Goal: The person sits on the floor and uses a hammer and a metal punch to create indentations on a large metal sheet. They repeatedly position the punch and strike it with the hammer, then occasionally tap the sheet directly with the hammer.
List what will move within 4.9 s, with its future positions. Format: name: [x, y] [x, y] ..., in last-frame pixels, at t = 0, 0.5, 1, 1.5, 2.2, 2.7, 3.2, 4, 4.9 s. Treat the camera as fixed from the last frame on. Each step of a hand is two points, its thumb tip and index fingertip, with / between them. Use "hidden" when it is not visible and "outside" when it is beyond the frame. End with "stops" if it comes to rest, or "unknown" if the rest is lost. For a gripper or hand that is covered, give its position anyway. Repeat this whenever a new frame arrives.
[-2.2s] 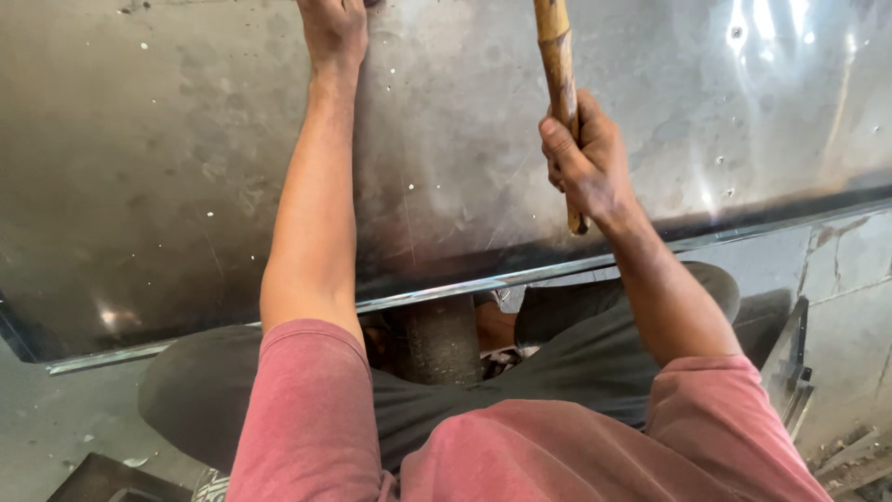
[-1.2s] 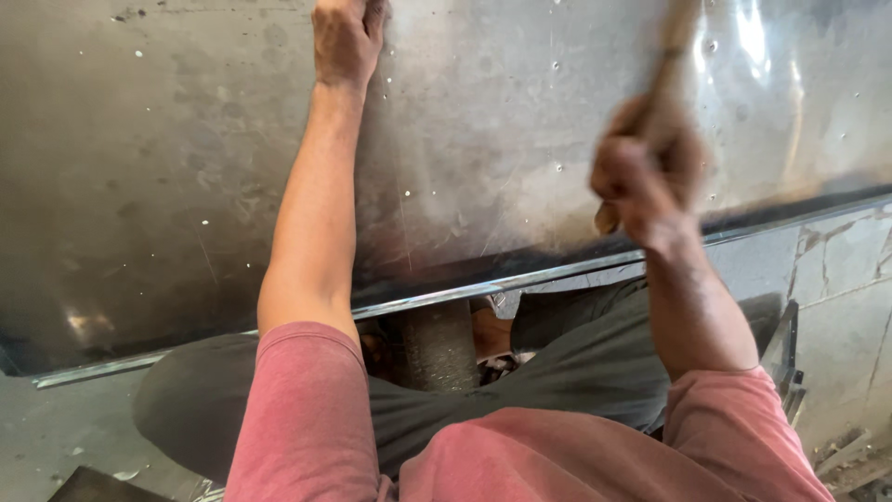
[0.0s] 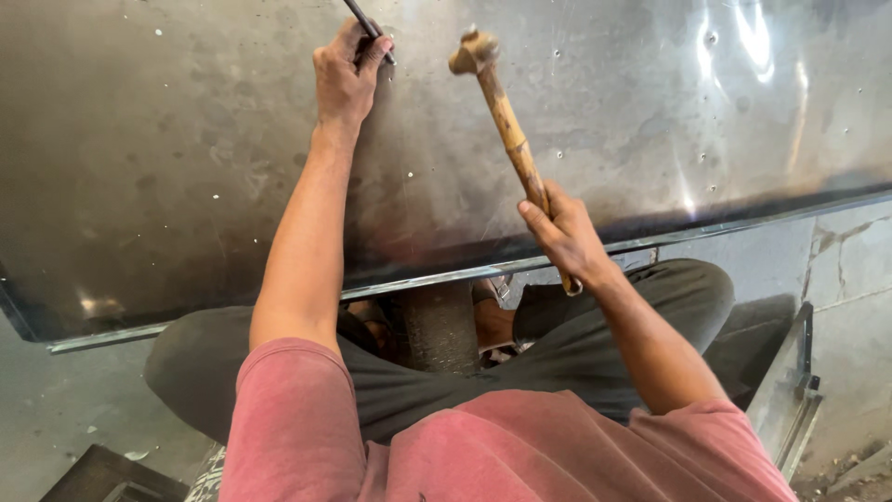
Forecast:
ball-peen hammer with bamboo handle: [517, 145] [559, 125] [541, 191] [496, 207] [506, 207] [508, 209] [479, 204] hidden hidden
thin steel punch: [365, 22] [412, 42] [365, 112] [368, 119] [376, 122] [414, 156] [308, 87] hidden hidden
large metal sheet: [446, 132] [446, 132] [446, 132] [446, 132] [446, 132] [446, 132] [446, 132] [754, 96] [474, 108]
left hand: [387, 35]/[374, 34] [409, 53]/[401, 39] [390, 136]/[382, 134] [393, 140]/[382, 137] [400, 141]/[387, 139] [409, 159]/[406, 147] [344, 103]/[333, 92] [499, 24]/outside [542, 159]/[521, 177]
right hand: [524, 203]/[534, 210] [564, 175]/[568, 188] [529, 242]/[535, 241] [504, 252]/[512, 250] [510, 249]/[516, 247] [541, 265]/[548, 260] [495, 241]/[503, 220] [816, 155]/[867, 119] [875, 237]/outside

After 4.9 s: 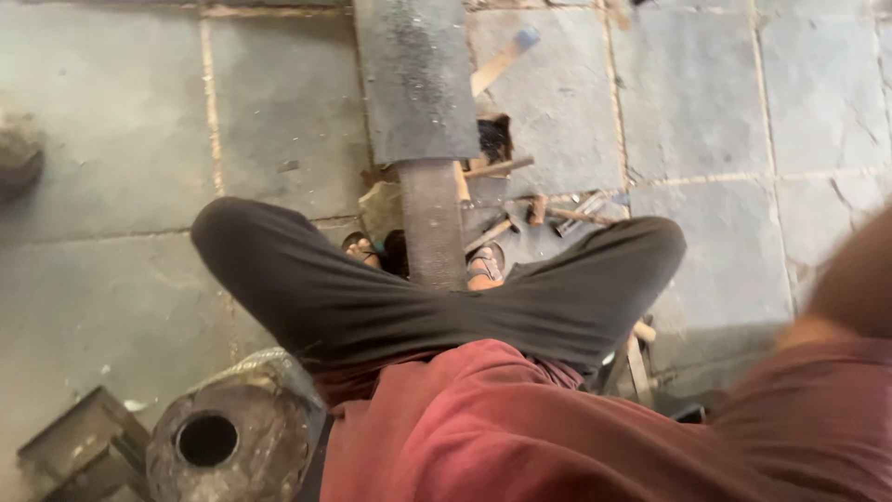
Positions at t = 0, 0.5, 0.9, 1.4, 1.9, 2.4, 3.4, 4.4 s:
ball-peen hammer with bamboo handle: hidden hidden [383, 213] [474, 203] [486, 186] [500, 155] [542, 139] [510, 147]
thin steel punch: hidden hidden [214, 186] [211, 168] [405, 90] [417, 94] [413, 93] [440, 116]
large metal sheet: [470, 76] [386, 82] [313, 105] [348, 109] stops
left hand: [503, 36]/[490, 31] [244, 130]/[235, 141] [188, 197]/[191, 197] [213, 196]/[194, 176] [424, 105]/[421, 103] [434, 106]/[429, 102] [426, 99]/[417, 97] [438, 114]/[435, 104]
right hand: [745, 154]/[778, 128] [402, 116]/[409, 87] [394, 239]/[395, 216] [486, 234]/[494, 223] [488, 214]/[494, 217] [504, 189]/[509, 186] [531, 184]/[537, 181] [523, 183]/[533, 178]

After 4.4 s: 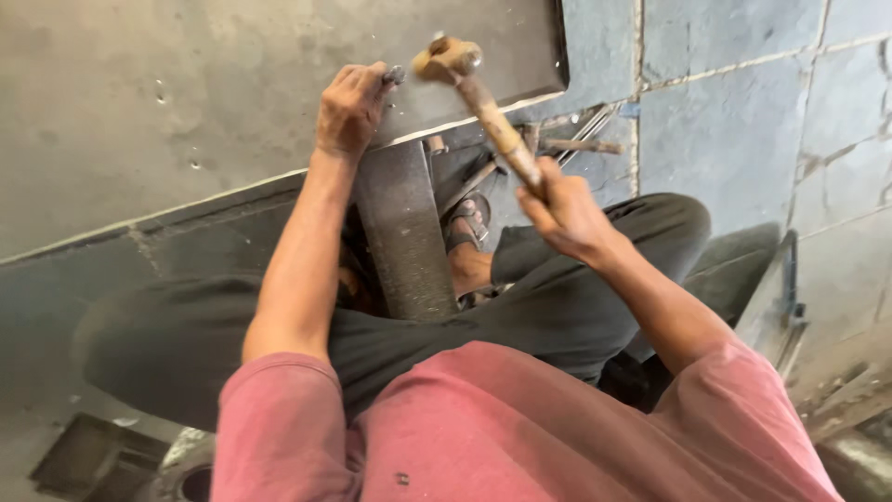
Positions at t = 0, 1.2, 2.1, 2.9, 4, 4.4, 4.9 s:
ball-peen hammer with bamboo handle: [502, 135] [480, 110] [497, 64] [483, 79] [609, 57] [534, 24] [397, 46]
thin steel punch: [390, 78] outside outside outside [357, 236] [310, 213] outside
large metal sheet: [251, 84] [251, 84] [251, 84] [251, 84] [216, 94] [184, 64] [160, 72]
left hand: [387, 73]/[380, 59] outside outside outside [342, 244]/[353, 217] [255, 236]/[267, 200] [246, 3]/outside
right hand: [523, 193]/[536, 184] [491, 187]/[499, 169] [520, 143]/[531, 140] [497, 144]/[503, 150] [570, 116]/[578, 116] [503, 81]/[512, 77] [392, 113]/[401, 87]

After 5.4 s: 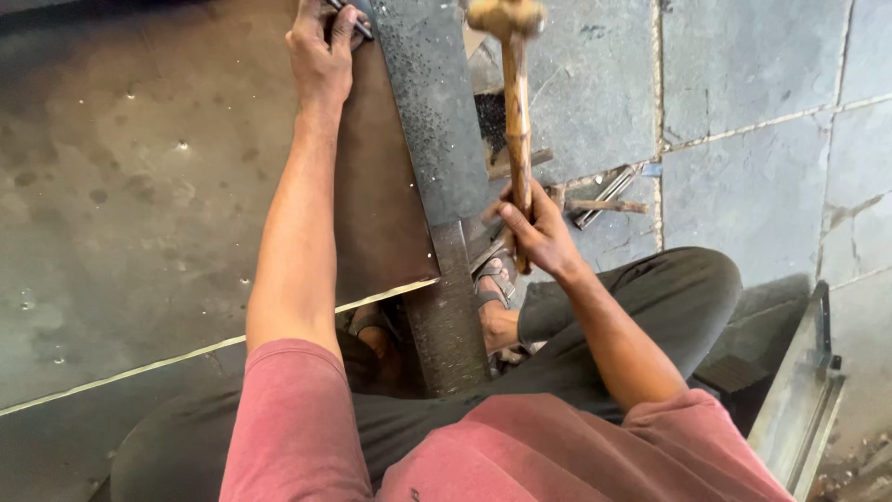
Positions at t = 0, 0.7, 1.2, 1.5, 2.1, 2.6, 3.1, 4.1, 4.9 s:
ball-peen hammer with bamboo handle: [517, 128] [768, 169] [526, 202] [503, 245] [542, 267] [494, 297] [458, 325] [479, 321] [498, 289]
thin steel punch: [348, 15] [367, 30] [315, 116] [356, 158] [387, 188] [346, 167] [335, 178] [308, 163] [355, 164]
large metal sheet: [195, 167] [195, 167] [195, 167] [195, 167] [195, 167] [195, 167] [152, 179] [148, 183] [153, 218]
left hand: [350, 13]/outside [377, 40]/[372, 21] [350, 116]/[348, 117] [382, 171]/[375, 168] [396, 194]/[386, 189] [364, 183]/[358, 186] [362, 180]/[358, 177] [343, 178]/[336, 174] [378, 175]/[370, 175]
right hand: [501, 211]/[506, 199] [675, 192]/[658, 164] [530, 254]/[536, 259] [513, 283]/[518, 282] [557, 322]/[557, 313] [542, 348]/[559, 338] [507, 348]/[517, 331] [520, 350]/[530, 334] [519, 326]/[533, 324]

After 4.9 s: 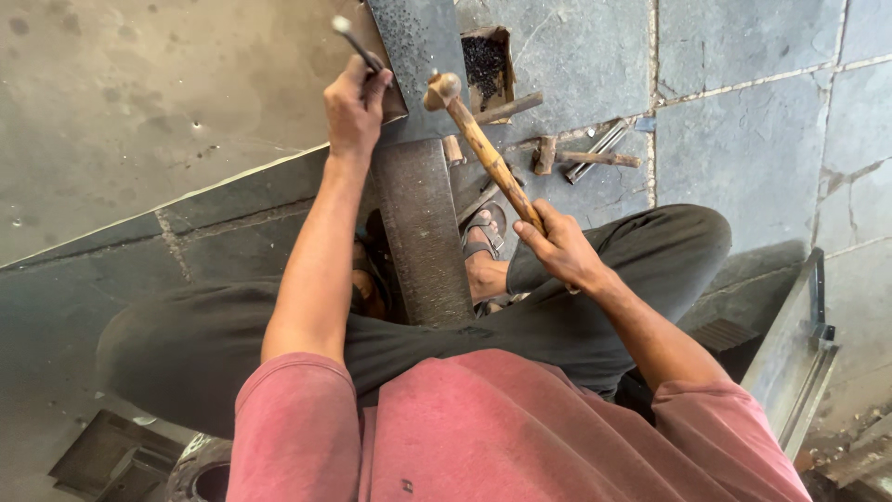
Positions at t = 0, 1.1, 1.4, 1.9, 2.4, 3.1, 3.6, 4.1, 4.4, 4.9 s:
ball-peen hammer with bamboo handle: [496, 170] [561, 127] [572, 137] [572, 137] [572, 137] [572, 137] [572, 137] [568, 138] [577, 130] outside
thin steel punch: [365, 54] [359, 89] [366, 102] [362, 157] [424, 147] [506, 127] [540, 162] stops
large metal sheet: [174, 86] [137, 70] [134, 54] [236, 50] [275, 54] [248, 72] [228, 81] [218, 107] stops
grey rectangular backing slab: [418, 59] [418, 59] [415, 37] hidden hidden hidden hidden hidden hidden hidden
wide flat steel chisel: hidden hidden hidden [466, 169] [474, 159] [533, 39] outside outside stops
left hand: [387, 71]/[379, 70] [351, 127]/[333, 102] [351, 122]/[339, 119] [359, 157]/[359, 146] [432, 162]/[411, 160] [498, 120]/[473, 109] [296, 47]/[271, 27] outside outside outside
right hand: [516, 225]/[529, 227] [543, 129]/[558, 125] [440, 77]/[446, 54] [509, 104]/[508, 103] [456, 178]/[471, 170] [532, 95]/[534, 97] [422, 155]/[446, 109] [552, 173]/[577, 178] [558, 161]/[564, 170] [502, 50]/outside

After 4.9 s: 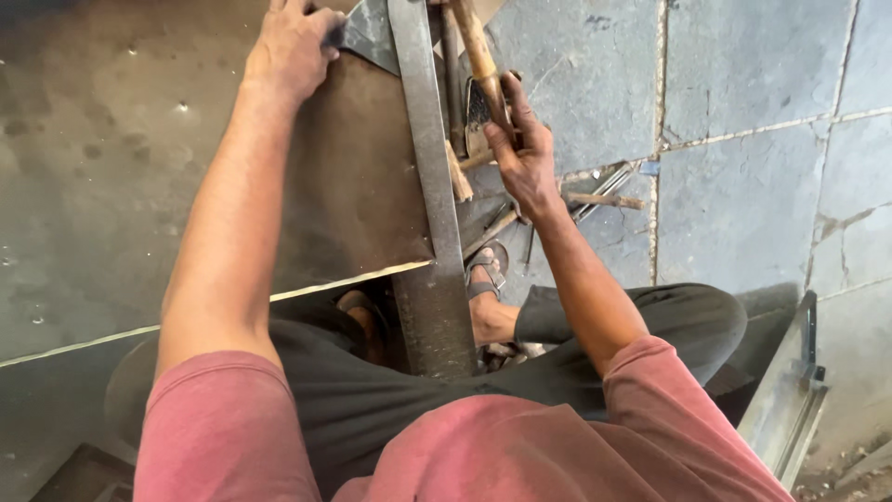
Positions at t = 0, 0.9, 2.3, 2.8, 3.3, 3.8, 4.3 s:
ball-peen hammer with bamboo handle: [482, 63] [505, 130] [478, 249] [462, 247] [495, 244] [506, 254] [541, 219]
wide flat steel chisel: [362, 35] [374, 92] [391, 230] [390, 231] [396, 240] [403, 253] [516, 208]
left hand: [333, 47]/[337, 12] [350, 98]/[346, 80] [362, 219]/[365, 199] [357, 214]/[362, 202] [357, 218]/[355, 201] [385, 240]/[355, 201] [471, 205]/[443, 166]
right hand: [496, 125]/[520, 73] [497, 178]/[523, 127] [496, 272]/[502, 234] [489, 282]/[491, 261] [485, 261]/[495, 245] [498, 216]/[483, 221] [539, 191]/[524, 203]

